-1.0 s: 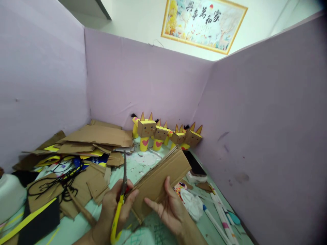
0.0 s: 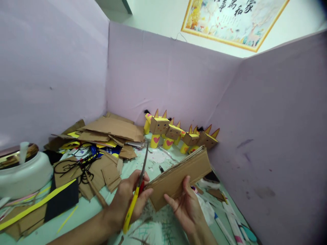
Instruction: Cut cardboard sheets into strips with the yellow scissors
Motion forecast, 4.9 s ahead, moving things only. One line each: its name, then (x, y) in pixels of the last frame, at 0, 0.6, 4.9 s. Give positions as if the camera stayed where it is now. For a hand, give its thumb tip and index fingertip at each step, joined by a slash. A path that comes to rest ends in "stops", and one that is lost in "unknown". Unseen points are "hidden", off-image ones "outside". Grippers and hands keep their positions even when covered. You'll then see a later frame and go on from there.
stack of rectangular cardboard sheets: (179, 178) (177, 178) (165, 202)
right hand: (185, 175)/(176, 169) (184, 175)/(174, 170) (178, 180)/(172, 188)

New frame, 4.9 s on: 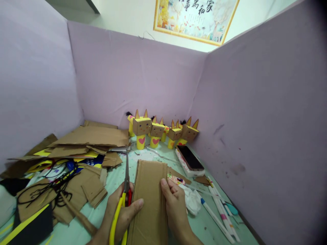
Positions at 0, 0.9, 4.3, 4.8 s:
yellow and red scissors: hidden (121, 181) hidden (129, 199)
stack of rectangular cardboard sheets: (150, 204) (139, 206) (184, 172) (178, 176)
right hand: (161, 179)/(157, 187) (136, 213)/(136, 190) (168, 180)/(176, 166) (163, 185)/(168, 170)

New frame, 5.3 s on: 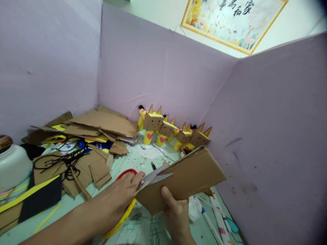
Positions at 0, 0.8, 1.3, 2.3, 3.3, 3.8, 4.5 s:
yellow and red scissors: (133, 191) (134, 194) (136, 195) (139, 192) hidden hidden (135, 183)
stack of rectangular cardboard sheets: (181, 180) (182, 180) (181, 181) (180, 183) (167, 183) (162, 187) (156, 194)
right hand: (166, 185)/(173, 171) (164, 187)/(172, 172) (164, 187)/(168, 174) (158, 190)/(162, 179) (157, 190)/(169, 173) (158, 189)/(166, 173) (173, 178)/(172, 165)

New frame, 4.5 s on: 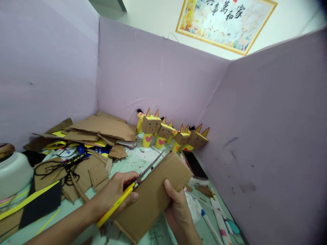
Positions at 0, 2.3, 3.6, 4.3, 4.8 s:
yellow and red scissors: (133, 186) (133, 196) (136, 199) (135, 198) (135, 196)
stack of rectangular cardboard sheets: (153, 196) (205, 172) (201, 170) (196, 169) (189, 172)
left hand: (139, 196)/(136, 193) (128, 206)/(146, 177) (127, 200)/(143, 188) (126, 198)/(141, 190) (127, 196)/(142, 188)
right hand: (169, 180)/(170, 167) (183, 182)/(187, 168) (177, 183)/(187, 165) (169, 187)/(175, 168) (161, 191)/(165, 176)

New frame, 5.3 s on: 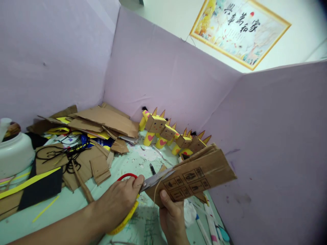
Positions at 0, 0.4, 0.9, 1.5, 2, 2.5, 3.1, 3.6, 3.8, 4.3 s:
yellow and red scissors: (137, 191) (140, 190) (138, 192) (107, 160) (105, 162) stops
stack of rectangular cardboard sheets: (192, 176) (188, 178) (181, 175) (176, 171) (161, 184) (138, 201) (143, 206) (138, 205) (137, 203) (140, 208)
left hand: (129, 190)/(143, 181) (128, 196)/(144, 178) (132, 195)/(146, 182) (108, 160)/(110, 157) (136, 163)/(132, 174) (147, 189)/(149, 183) (146, 175)/(146, 172) (144, 176)/(142, 176) (142, 177)/(138, 180) (151, 186)/(148, 187)
right hand: (163, 191)/(167, 175) (159, 193)/(163, 174) (155, 193)/(159, 177) (163, 185)/(166, 172) unknown

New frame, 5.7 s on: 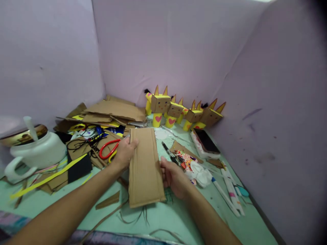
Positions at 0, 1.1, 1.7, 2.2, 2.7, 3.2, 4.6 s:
stack of rectangular cardboard sheets: (145, 167) (153, 152) (152, 153) (153, 152) (154, 151) (163, 167) (164, 162)
left hand: (142, 139)/(141, 140) (154, 153)/(152, 149) (153, 151)/(153, 151) (154, 150)/(153, 151) (155, 150)/(153, 150) (161, 164)/(163, 159) (138, 135)/(143, 149)
right hand: (160, 157)/(153, 169) (157, 160)/(155, 161) (157, 159)/(155, 163) (158, 159)/(154, 161) (157, 161)/(154, 160) (177, 151)/(170, 146) (163, 178)/(161, 169)

